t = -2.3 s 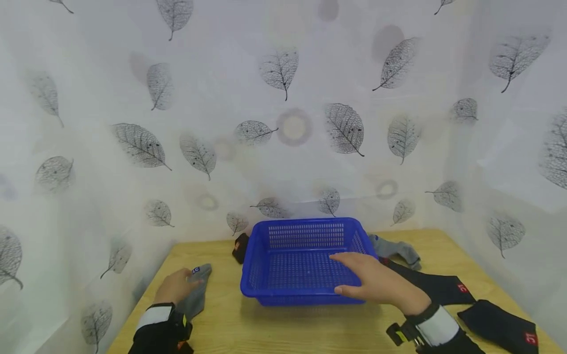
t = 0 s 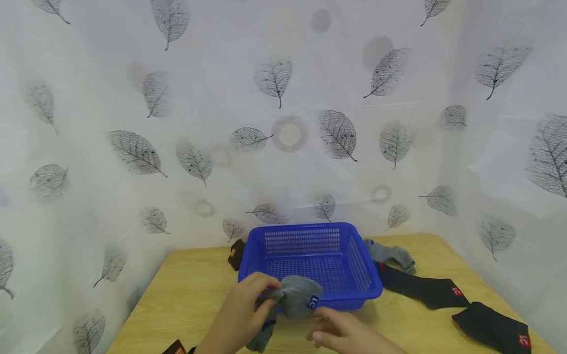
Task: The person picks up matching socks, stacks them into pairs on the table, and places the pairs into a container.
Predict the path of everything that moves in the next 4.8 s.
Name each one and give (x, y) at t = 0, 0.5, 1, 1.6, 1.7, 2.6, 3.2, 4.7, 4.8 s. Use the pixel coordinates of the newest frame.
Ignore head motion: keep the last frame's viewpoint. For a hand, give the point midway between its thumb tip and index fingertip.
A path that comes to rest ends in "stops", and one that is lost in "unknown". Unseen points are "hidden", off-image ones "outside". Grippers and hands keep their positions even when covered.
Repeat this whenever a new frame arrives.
gray sock with blue logo: (280, 299) (322, 315) (326, 333) (326, 343) (326, 348) (317, 352) (312, 330) (316, 335) (316, 336)
left hand: (278, 294) (312, 336) (312, 342) outside outside outside (258, 338) (288, 346) (287, 345)
right hand: (313, 332) (323, 309) (339, 292) (355, 340) (359, 347) (360, 344) (361, 332) (346, 346) (347, 346)

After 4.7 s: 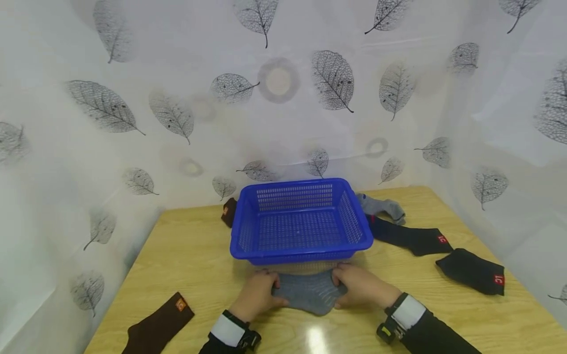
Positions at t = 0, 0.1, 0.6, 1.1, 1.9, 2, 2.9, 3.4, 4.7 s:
gray sock with blue logo: (381, 206) (381, 206) (381, 206) (382, 199) (384, 187) (378, 182) (308, 245) (302, 265) (307, 284)
left hand: (282, 299) (282, 299) (275, 299) (276, 302) (287, 298) (291, 293) (281, 246) (252, 256) (263, 275)
right hand: (337, 297) (337, 298) (377, 245) unknown

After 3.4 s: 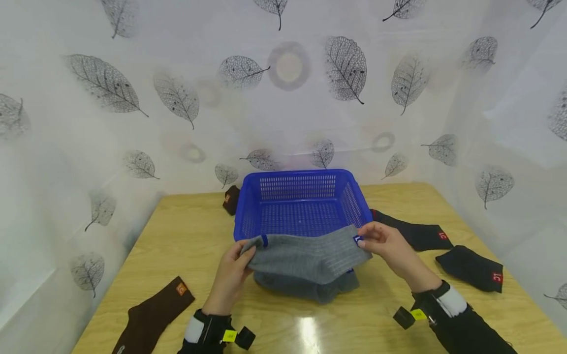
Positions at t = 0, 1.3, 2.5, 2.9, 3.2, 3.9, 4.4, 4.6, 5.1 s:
gray sock with blue logo: (310, 290) (310, 290) (311, 283) (310, 289) (312, 294) (304, 208) (300, 183) (299, 183) (296, 196)
gray sock with blue logo: (308, 257) (311, 276) (311, 276) (310, 285) (311, 290) (303, 205) (299, 179) (299, 180) (295, 193)
left hand: (257, 246) (265, 265) (266, 270) (267, 279) (269, 273) (258, 187) (258, 168) (259, 172) (262, 183)
right hand: (358, 241) (346, 271) (351, 278) (351, 281) (356, 277) (352, 198) (344, 171) (339, 173) (325, 186)

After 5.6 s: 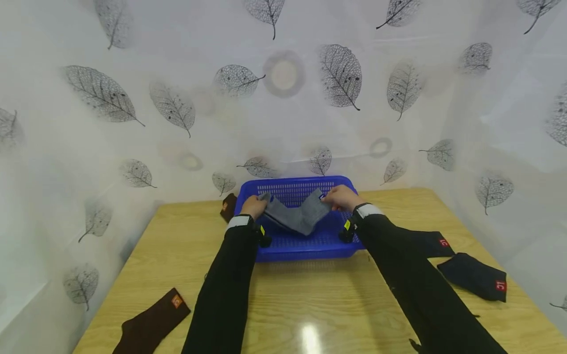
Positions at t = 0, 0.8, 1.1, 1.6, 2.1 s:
left hand: (263, 205) (276, 200) (284, 221) (287, 231) (293, 237)
right hand: (324, 202) (324, 213) (310, 221) (316, 229) (311, 233)

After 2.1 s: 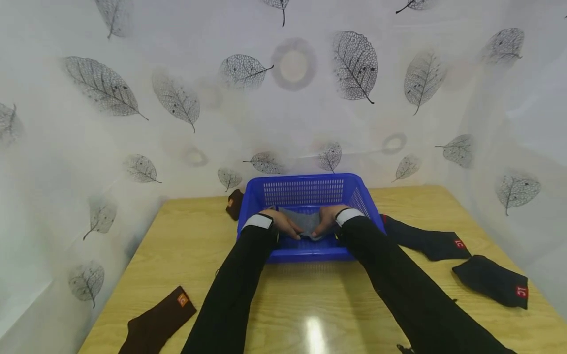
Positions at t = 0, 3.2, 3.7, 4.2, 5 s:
brown sock with orange logo: (156, 325) (226, 307) (292, 333) (320, 342) (320, 342)
blue plastic basket: (308, 217) (308, 217) (308, 217) (343, 222) (314, 209)
left hand: (301, 236) (194, 320) (255, 312) (326, 285) (254, 290)

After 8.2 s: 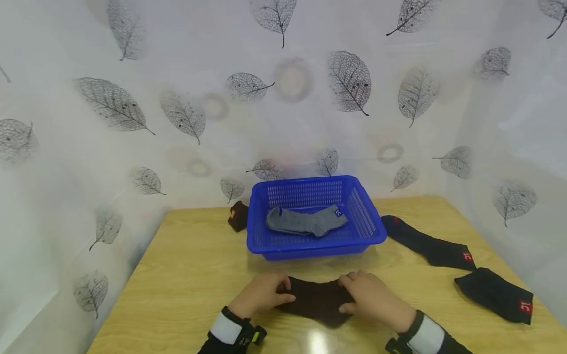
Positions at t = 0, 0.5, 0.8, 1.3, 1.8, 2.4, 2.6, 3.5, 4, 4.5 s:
brown sock with orange logo: (237, 216) (237, 216) (239, 214) (239, 213) (231, 221) (318, 282) (330, 284) (339, 276) (325, 286) (321, 295)
left hand: (289, 297) (233, 228) (231, 221) (239, 229) (221, 221) (316, 280) (328, 289) (325, 288) (288, 277) (285, 289)
right hand: (343, 304) (400, 312) (393, 310) (390, 309) (378, 301) (318, 282) (325, 279) unknown

